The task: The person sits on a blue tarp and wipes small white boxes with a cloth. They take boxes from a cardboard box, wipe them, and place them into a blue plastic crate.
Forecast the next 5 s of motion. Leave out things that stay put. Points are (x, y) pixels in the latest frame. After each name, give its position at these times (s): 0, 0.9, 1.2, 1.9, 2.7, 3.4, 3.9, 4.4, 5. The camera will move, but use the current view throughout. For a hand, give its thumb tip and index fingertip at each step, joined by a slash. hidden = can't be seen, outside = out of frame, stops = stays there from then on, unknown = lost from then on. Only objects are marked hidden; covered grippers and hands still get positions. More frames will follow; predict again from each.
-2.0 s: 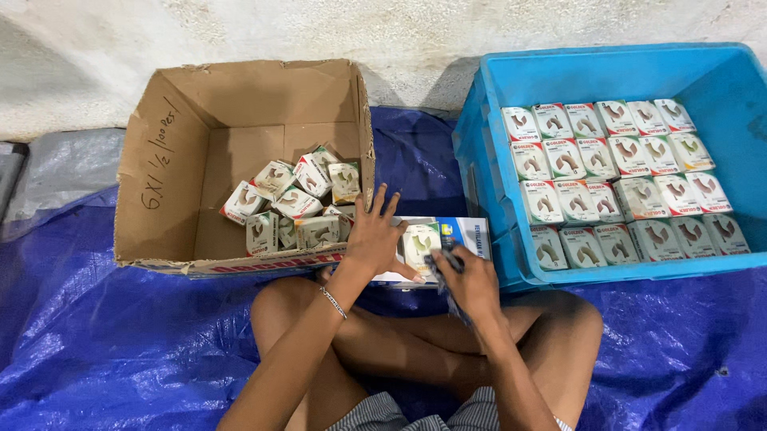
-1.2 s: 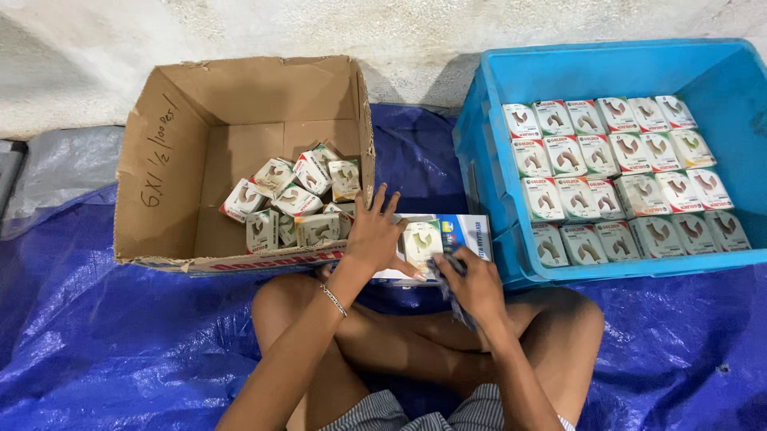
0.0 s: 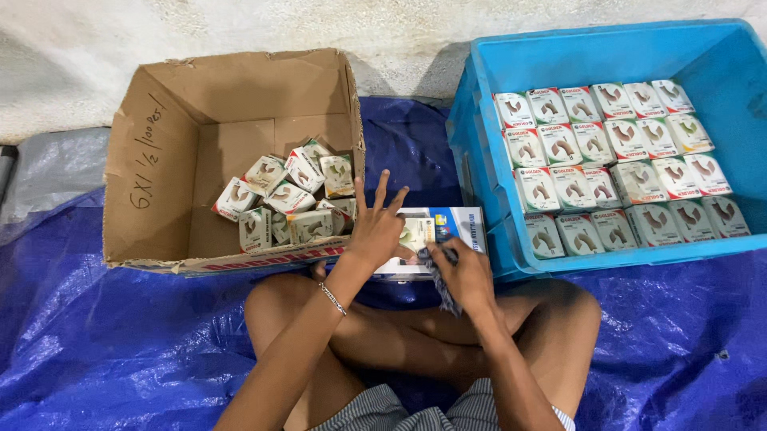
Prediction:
dark blue-grey patterned cloth: (441, 278) (444, 243) (445, 281) (443, 281) (441, 258) (441, 247) (446, 276) (442, 246) (440, 237)
right hand: (431, 247)/(439, 252) (428, 212)/(438, 222) (432, 248)/(441, 259) (431, 247)/(441, 257) (431, 229)/(439, 241) (427, 219)/(435, 226) (431, 245)/(441, 255) (429, 222)/(437, 230) (424, 209)/(435, 218)

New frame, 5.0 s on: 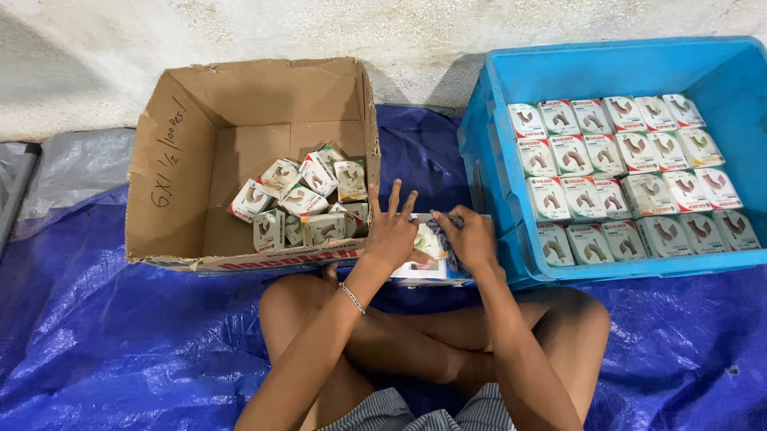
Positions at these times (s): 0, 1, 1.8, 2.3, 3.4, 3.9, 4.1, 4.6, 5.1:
dark blue-grey patterned cloth: (451, 243) (458, 280) (460, 293) (451, 252) (449, 251) (451, 261) (445, 245) (453, 272) (458, 287)
right hand: (436, 215)/(447, 224) (445, 248)/(451, 257) (448, 255)/(456, 264) (439, 217)/(445, 229) (436, 225)/(448, 233) (435, 235)/(448, 239) (433, 214)/(444, 223) (440, 236)/(451, 249) (443, 257)/(453, 267)

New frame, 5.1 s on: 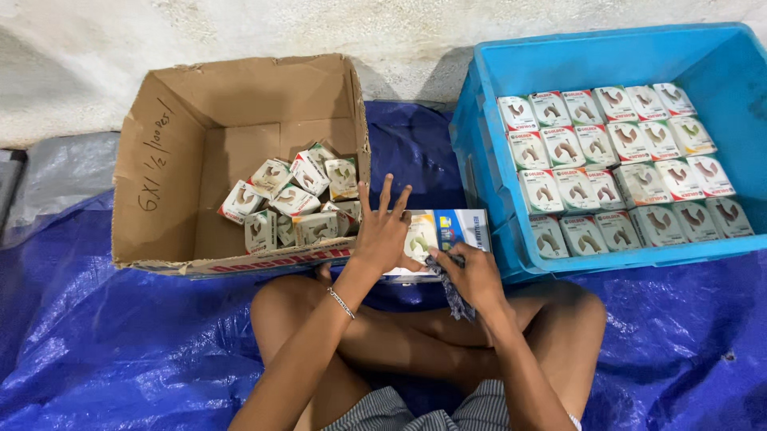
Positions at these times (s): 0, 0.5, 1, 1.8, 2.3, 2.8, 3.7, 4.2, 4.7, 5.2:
dark blue-grey patterned cloth: (452, 284) (443, 245) (451, 279) (455, 284) (448, 257) (450, 253) (447, 248) (447, 271) (446, 243) (452, 279)
left hand: (423, 266)/(408, 216) (424, 263)/(407, 216) (421, 256)/(388, 230) (427, 266)/(398, 225) (426, 262)/(398, 224) (423, 265)/(400, 226) (423, 264)/(400, 235) (435, 257)/(398, 243) (428, 271)/(402, 215) (431, 268)/(403, 216)
right hand: (435, 253)/(446, 263) (427, 220)/(439, 232) (443, 248)/(448, 255) (442, 249)/(449, 262) (435, 218)/(443, 232) (438, 220)/(443, 232) (433, 221)/(443, 229) (441, 232)/(443, 240) (435, 206)/(441, 215) (436, 244)/(444, 256)

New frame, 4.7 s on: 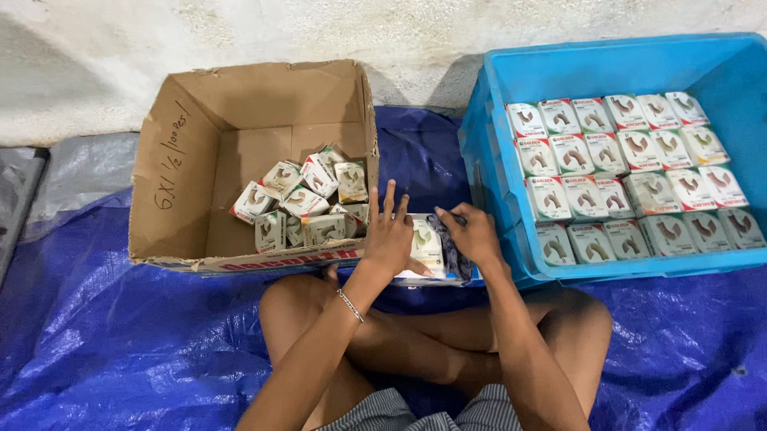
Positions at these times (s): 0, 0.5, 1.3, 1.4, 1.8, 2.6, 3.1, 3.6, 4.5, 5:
dark blue-grey patterned cloth: (451, 247) (455, 283) (452, 267) (449, 246) (457, 289) (464, 289) (454, 258) (453, 276) (456, 280) (458, 285)
left hand: (432, 274)/(407, 218) (435, 271)/(409, 219) (431, 271)/(408, 220) (435, 269)/(409, 220) (435, 271)/(408, 220) (437, 268)/(408, 220) (435, 269)/(407, 221) (404, 263)/(392, 248) (429, 265)/(401, 234) (432, 265)/(404, 230)
right hand: (441, 209)/(446, 219) (441, 247)/(449, 259) (439, 234)/(445, 244) (435, 215)/(443, 222) (446, 256)/(450, 265) (442, 255)/(451, 265) (436, 229)/(444, 235) (447, 238)/(451, 245) (440, 249)/(448, 257) (441, 253)/(450, 261)

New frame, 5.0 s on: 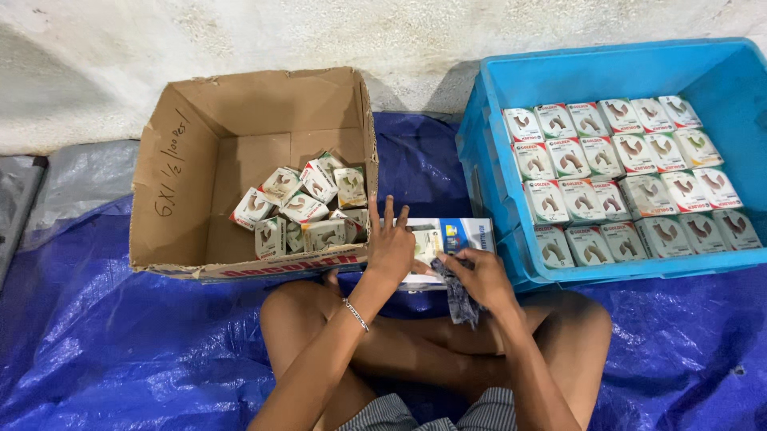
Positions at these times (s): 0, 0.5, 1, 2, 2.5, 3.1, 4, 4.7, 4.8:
small white box with yellow-green print: (425, 247) (424, 249) (426, 250) (423, 249) (424, 248) (426, 265) (425, 254) stops
dark blue-grey patterned cloth: (459, 290) (454, 271) (453, 257) (461, 295) (457, 281) (456, 266) (450, 256) stops
left hand: (433, 270)/(404, 235) (426, 274)/(404, 233) (420, 273)/(406, 230) (419, 274)/(405, 232) (426, 275)/(403, 232) (417, 267)/(415, 227) (426, 274)/(410, 231) stops
right hand: (441, 258)/(451, 266) (441, 241)/(448, 248) (437, 222)/(443, 231) (445, 261)/(453, 274) (439, 247)/(445, 255) (443, 233)/(448, 234) (432, 226)/(439, 229) (433, 229)/(437, 234) (430, 223)/(437, 226)

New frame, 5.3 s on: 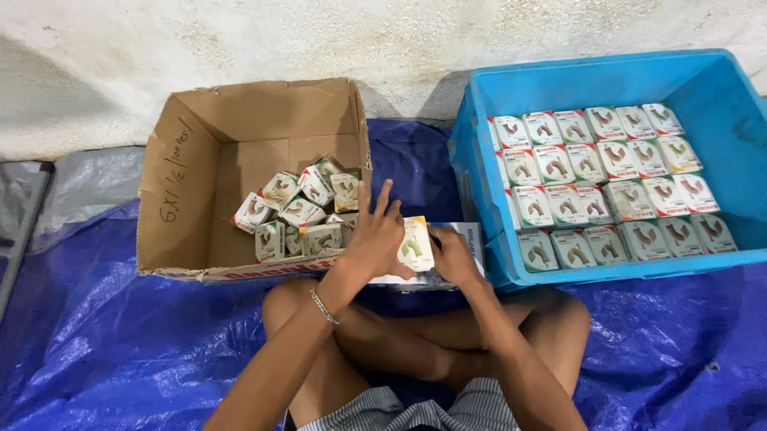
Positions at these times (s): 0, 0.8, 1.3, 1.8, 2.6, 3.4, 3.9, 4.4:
small white box with yellow-green print: (413, 244) (574, 196) (636, 195) (623, 214) (616, 210) (597, 201) (570, 205) (507, 184)
left hand: (413, 275)/(397, 218) (563, 227)/(543, 176) (612, 222)/(605, 170) (607, 234)/(595, 211) (596, 216)/(595, 206) (582, 207)/(588, 184) (552, 209)/(552, 216) (502, 194)/(495, 195)
right hand: (423, 236)/(416, 233) (593, 223)/(583, 159) (653, 213)/(632, 167) (646, 233)/(618, 194) (628, 224)/(606, 190) (607, 216)/(600, 202) (576, 225)/(574, 214) (512, 210)/(506, 203)

